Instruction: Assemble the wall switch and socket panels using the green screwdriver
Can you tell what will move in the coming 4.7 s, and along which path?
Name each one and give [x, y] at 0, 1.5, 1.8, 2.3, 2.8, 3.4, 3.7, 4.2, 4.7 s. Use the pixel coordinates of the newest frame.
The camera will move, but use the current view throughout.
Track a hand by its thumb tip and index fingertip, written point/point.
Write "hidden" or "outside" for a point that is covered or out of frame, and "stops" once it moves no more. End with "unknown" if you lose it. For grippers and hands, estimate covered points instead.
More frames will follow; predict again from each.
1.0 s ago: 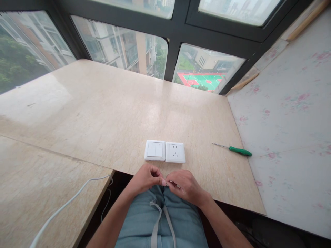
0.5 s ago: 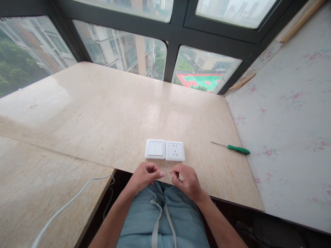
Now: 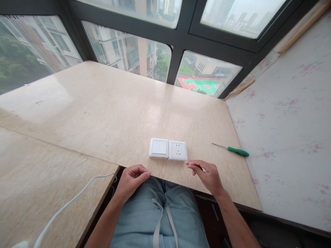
white square switch frame: [159, 147] [157, 149] [155, 140] [146, 122] [135, 126] stops
left hand: [151, 173]/[148, 177] [151, 161]/[144, 145] [157, 164]/[148, 139] [157, 161]/[150, 140] [155, 161]/[150, 141] [158, 162]/[151, 140] [159, 164]/[150, 140] [157, 162]/[151, 142] [156, 163]/[151, 143]
right hand: [189, 165]/[188, 166] [157, 162]/[155, 137] [155, 154]/[155, 130] [142, 132]/[146, 117] [169, 133]/[169, 123] [212, 143]/[211, 137] [163, 162]/[161, 144] [156, 161]/[154, 146] [155, 160]/[152, 148]

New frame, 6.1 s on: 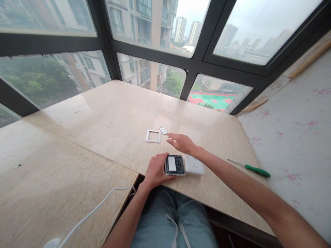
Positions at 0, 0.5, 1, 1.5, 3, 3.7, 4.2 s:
green-handled screwdriver: [249, 167] [249, 167] [249, 167] [249, 167] [252, 164] [225, 150] [195, 144]
white switch rocker: [172, 163] [172, 163] [170, 162] [174, 145] [168, 142] stops
left hand: [175, 177]/[171, 155] [176, 176]/[170, 154] [174, 177]/[170, 156] [177, 178]/[170, 155] [175, 168]/[169, 148] [160, 156]/[160, 155] [162, 157]/[158, 158]
right hand: [167, 142]/[165, 137] [171, 175]/[169, 156] [168, 165]/[167, 155] [174, 146]/[172, 146] [253, 170]/[250, 167] [223, 139]/[223, 130] [196, 141]/[199, 132]

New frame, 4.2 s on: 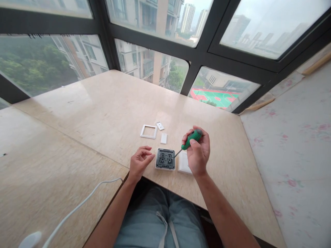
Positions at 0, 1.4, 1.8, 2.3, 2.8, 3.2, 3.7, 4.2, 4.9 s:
green-handled screwdriver: [187, 144] [176, 145] [174, 144] [179, 147] [184, 149] [186, 152] [187, 158] [181, 159] [177, 159]
left hand: [154, 154]/[150, 155] [156, 155]/[154, 157] [157, 155]/[154, 157] [169, 168]/[164, 147] stops
right hand: [191, 140]/[195, 129] [190, 138]/[188, 132] [176, 137]/[178, 136] [181, 143]/[179, 133] [186, 150]/[171, 139] [184, 141]/[182, 137] [186, 147]/[185, 140] [184, 152]/[179, 139] [180, 142]/[190, 139]

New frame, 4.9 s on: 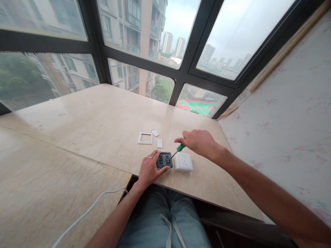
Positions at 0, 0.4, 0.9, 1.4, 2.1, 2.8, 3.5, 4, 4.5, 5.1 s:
green-handled screwdriver: [180, 148] [177, 147] [179, 147] [179, 145] [180, 142] [179, 137] [168, 145] [166, 145] [165, 148] [162, 150]
left hand: [167, 167]/[161, 151] [167, 166]/[161, 151] [163, 162]/[161, 151] [155, 155]/[155, 158] [156, 156]/[156, 157] [155, 157]/[154, 160] [153, 154]/[154, 156] [154, 154]/[152, 157] [167, 168]/[160, 149] [162, 171]/[160, 151]
right hand: [177, 141]/[184, 139] [176, 146]/[174, 136] [176, 143]/[180, 136] [177, 146]/[175, 134] [180, 144]/[178, 135] [184, 137]/[182, 132] [172, 144]/[170, 141] [163, 143]/[168, 144] [165, 145]/[162, 140] [159, 144]/[165, 140]

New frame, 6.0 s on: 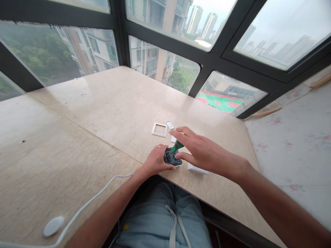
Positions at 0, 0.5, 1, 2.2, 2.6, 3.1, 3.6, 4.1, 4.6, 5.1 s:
green-handled screwdriver: [175, 147] [177, 147] [181, 147] [182, 145] [201, 132] [200, 138] [192, 135] [188, 137] stops
switch body with white back box: [173, 157] [173, 157] [174, 157] [174, 157] [175, 157] [176, 149] [175, 150] [174, 147] [177, 149] [179, 151]
left hand: [175, 168]/[171, 149] [174, 168]/[172, 147] [174, 167]/[172, 148] [175, 169]/[174, 145] [175, 169]/[175, 143] [174, 148]/[174, 143] [176, 152]/[172, 143] [176, 151]/[172, 141] [174, 145]/[173, 144] [179, 153]/[172, 140]
right hand: [178, 149]/[173, 136] [178, 148]/[178, 135] [181, 142]/[187, 133] [183, 141]/[181, 134] [208, 127]/[211, 130] [202, 138]/[206, 141] [192, 142]/[194, 136] [179, 151]/[177, 136] [177, 157]/[178, 137] [181, 158]/[178, 141]

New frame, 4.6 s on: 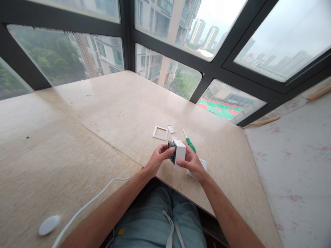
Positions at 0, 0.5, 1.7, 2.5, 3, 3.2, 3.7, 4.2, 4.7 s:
green-handled screwdriver: [189, 142] [189, 142] [189, 142] [189, 142] [193, 139] [195, 141] [179, 143] [176, 143] [175, 143]
switch body with white back box: [177, 153] [179, 155] [178, 153] [169, 156] stops
left hand: [174, 148]/[173, 147] [179, 156]/[172, 143] [183, 167]/[178, 141] [166, 165]/[170, 142] [169, 167]/[169, 142] [169, 166]/[164, 141] [168, 165]/[166, 145] stops
right hand: [177, 161]/[178, 140] [181, 162]/[178, 144] [182, 161]/[178, 154] [189, 146]/[192, 143] [195, 142]/[196, 142] [203, 140]/[209, 137] [185, 143]/[191, 135] [183, 143]/[188, 135] [180, 144]/[184, 129]

